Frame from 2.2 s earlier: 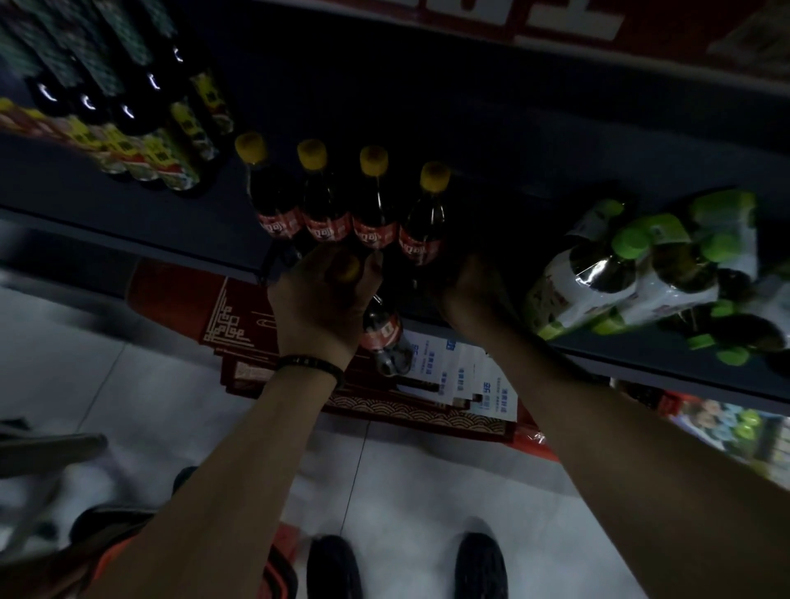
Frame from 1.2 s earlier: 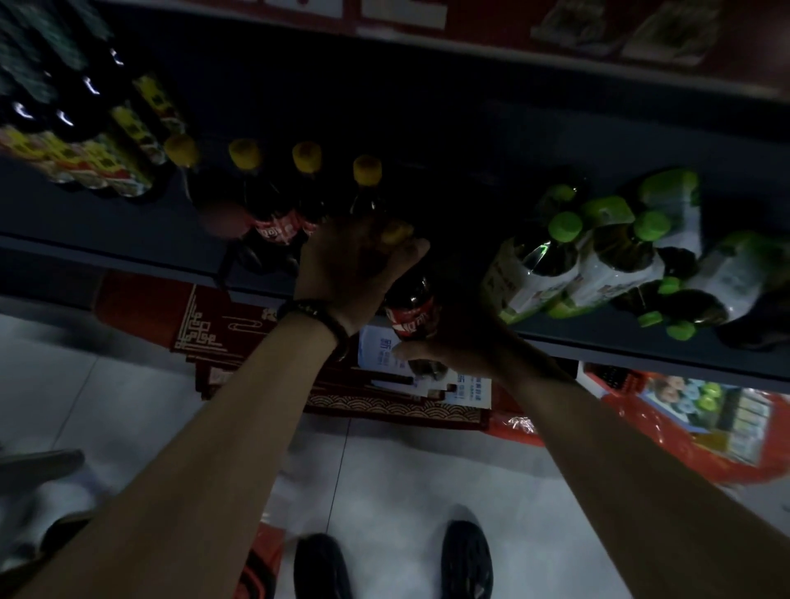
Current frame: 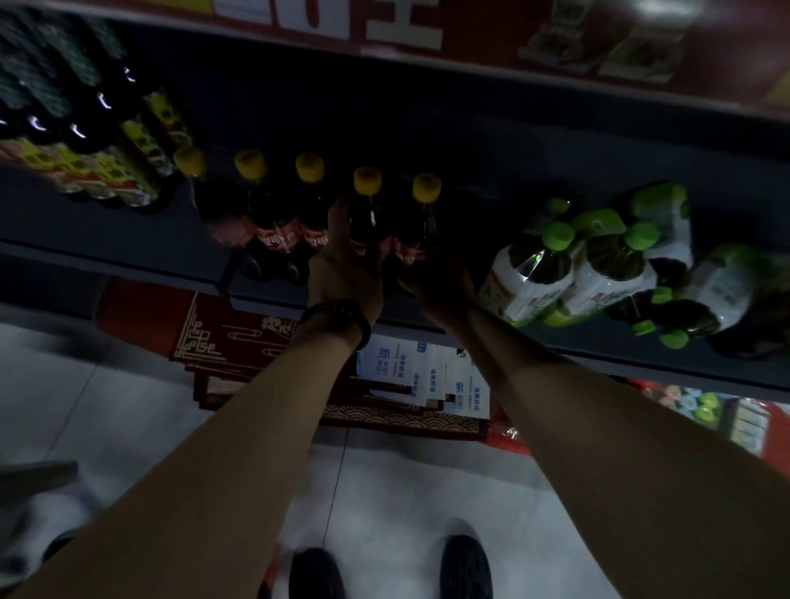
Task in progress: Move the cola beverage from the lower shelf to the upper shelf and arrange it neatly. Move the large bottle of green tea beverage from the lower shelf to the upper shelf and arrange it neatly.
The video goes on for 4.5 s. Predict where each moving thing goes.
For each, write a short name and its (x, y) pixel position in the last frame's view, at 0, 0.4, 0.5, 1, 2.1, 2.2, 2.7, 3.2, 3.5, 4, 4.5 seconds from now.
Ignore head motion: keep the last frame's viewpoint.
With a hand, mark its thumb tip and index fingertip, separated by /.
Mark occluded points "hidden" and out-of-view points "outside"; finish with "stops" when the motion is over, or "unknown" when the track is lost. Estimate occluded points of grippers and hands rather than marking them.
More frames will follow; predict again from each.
large green tea bottle: (525, 279) (525, 279) (525, 279) (529, 305) hidden hidden hidden hidden hidden hidden hidden
left hand: (369, 242)/(341, 192) (439, 321)/(421, 289) (495, 337)/(462, 289) (567, 325)/(516, 268) unknown
right hand: (395, 275)/(410, 255) (500, 341)/(533, 312) (536, 341)/(571, 305) (567, 357)/(586, 300) unknown

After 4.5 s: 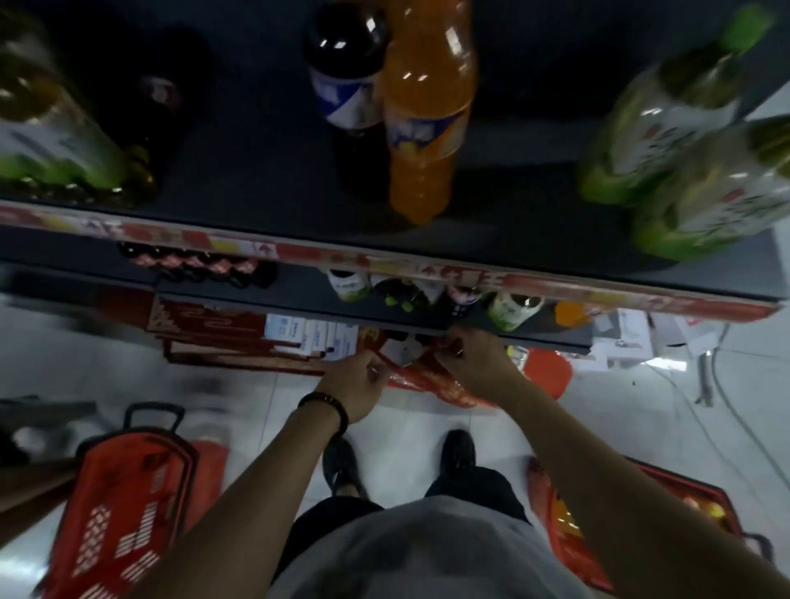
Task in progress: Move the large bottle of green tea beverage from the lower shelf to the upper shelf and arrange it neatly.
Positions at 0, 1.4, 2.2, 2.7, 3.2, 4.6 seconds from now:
large green tea bottle: (349, 284) (324, 320) (268, 338) (192, 342) (276, 289) (782, 106)
slim green tea bottle: (322, 247) (322, 247) (319, 266) (269, 298) (453, 284) (479, 172)
left hand: (388, 371)/(384, 375) (336, 341)/(325, 309) (285, 341)/(270, 327) (238, 363)/(211, 324) (336, 337)/(323, 233) (483, 253)/(459, 176)
right hand: (440, 356)/(445, 349) (321, 306)/(339, 305) (325, 285)/(312, 278) (298, 306)/(298, 277) (513, 218)/(557, 227) (483, 18)/(510, 34)

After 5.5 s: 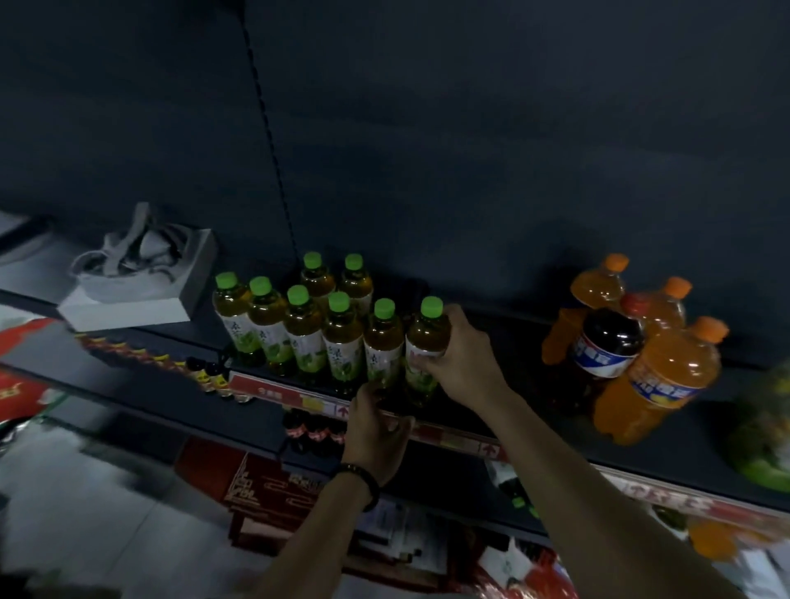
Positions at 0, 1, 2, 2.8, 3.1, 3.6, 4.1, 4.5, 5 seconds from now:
small cola bottle with yellow cap: hidden hidden (498, 345) (432, 479) (400, 511) (410, 471) (411, 442) (409, 450) (409, 450)
left hand: (411, 415)/(383, 383) (446, 401)/(400, 377) (441, 422)/(440, 413) (454, 539)/(439, 493) (406, 567)/(385, 519) (398, 517)/(381, 482) (394, 485)/(393, 458) (453, 520)/(447, 509) (524, 493)/(514, 502)
right hand: (410, 363)/(430, 321) (417, 347)/(413, 346) (512, 344)/(512, 326) (417, 472)/(427, 445) (382, 549)/(399, 494) (399, 478)/(411, 462) (402, 460)/(412, 431) (487, 506)/(492, 499) (533, 509)/(527, 516)

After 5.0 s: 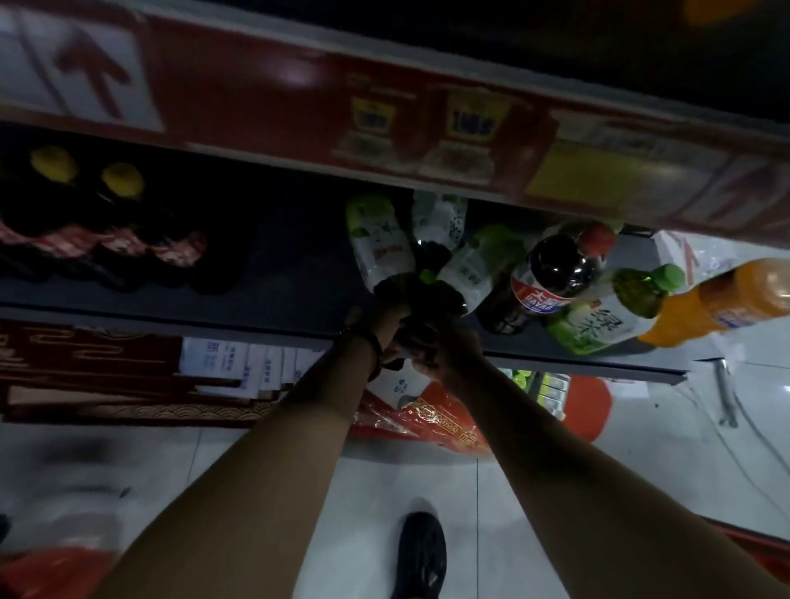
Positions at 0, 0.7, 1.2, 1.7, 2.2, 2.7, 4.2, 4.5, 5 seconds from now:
large green tea bottle: (381, 251) (336, 304) (296, 545) hidden hidden hidden hidden hidden hidden
large green tea bottle: (470, 272) (453, 314) (652, 582) hidden hidden hidden hidden hidden hidden
left hand: (411, 297)/(399, 313) (307, 345)/(306, 338) (295, 441)/(140, 591) unknown
right hand: (426, 318)/(417, 329) (459, 352)/(449, 376) outside unknown

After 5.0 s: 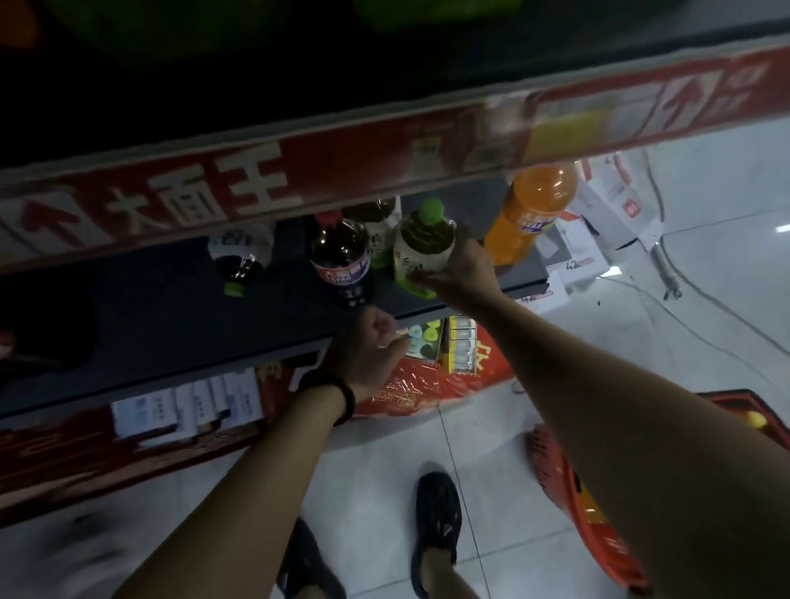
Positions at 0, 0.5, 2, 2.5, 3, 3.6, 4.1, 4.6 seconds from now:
large green tea bottle: (423, 251) (422, 344) outside hidden hidden outside outside outside
large green tea bottle: (377, 226) (377, 226) hidden hidden hidden hidden outside outside
left hand: (408, 341)/(394, 329) (432, 359)/(417, 326) unknown
right hand: (410, 280)/(445, 231) (433, 328)/(430, 320) unknown

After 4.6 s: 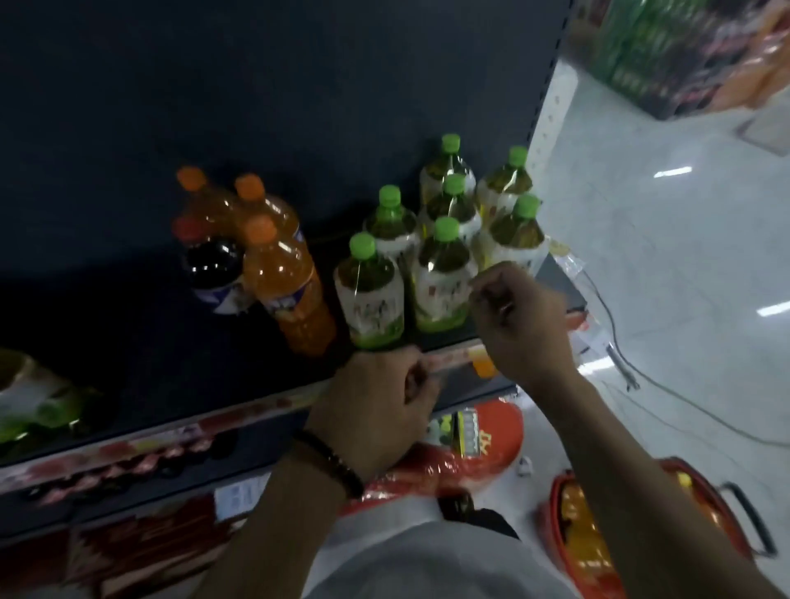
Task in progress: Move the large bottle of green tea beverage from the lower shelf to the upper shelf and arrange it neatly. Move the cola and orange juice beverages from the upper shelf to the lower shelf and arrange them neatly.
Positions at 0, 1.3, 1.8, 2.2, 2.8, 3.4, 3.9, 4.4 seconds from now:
large green tea bottle: hidden (325, 371) (328, 478) (268, 502) (132, 372) (93, 365) stops
cola bottle with red cap and blue label: (219, 278) (219, 278) (219, 278) (219, 278) (219, 278) (219, 278) (216, 289) (196, 309)
orange soda bottle: (286, 290) (286, 290) (286, 290) (286, 290) (286, 290) (286, 290) (286, 290) (303, 300)
left hand: (443, 374)/(428, 384) (327, 396)/(318, 402) (326, 459)/(313, 462) (264, 467)/(243, 464) (173, 414)/(150, 387) (115, 436)/(95, 392) (225, 331)/(183, 283) (230, 329)/(166, 277)
right hand: (482, 295)/(479, 289) (359, 440)/(358, 428) (349, 480)/(359, 445) (276, 549)/(285, 448) (91, 420)/(164, 334) (139, 389)/(144, 381) (251, 312)/(283, 276) (212, 336)/(282, 266)

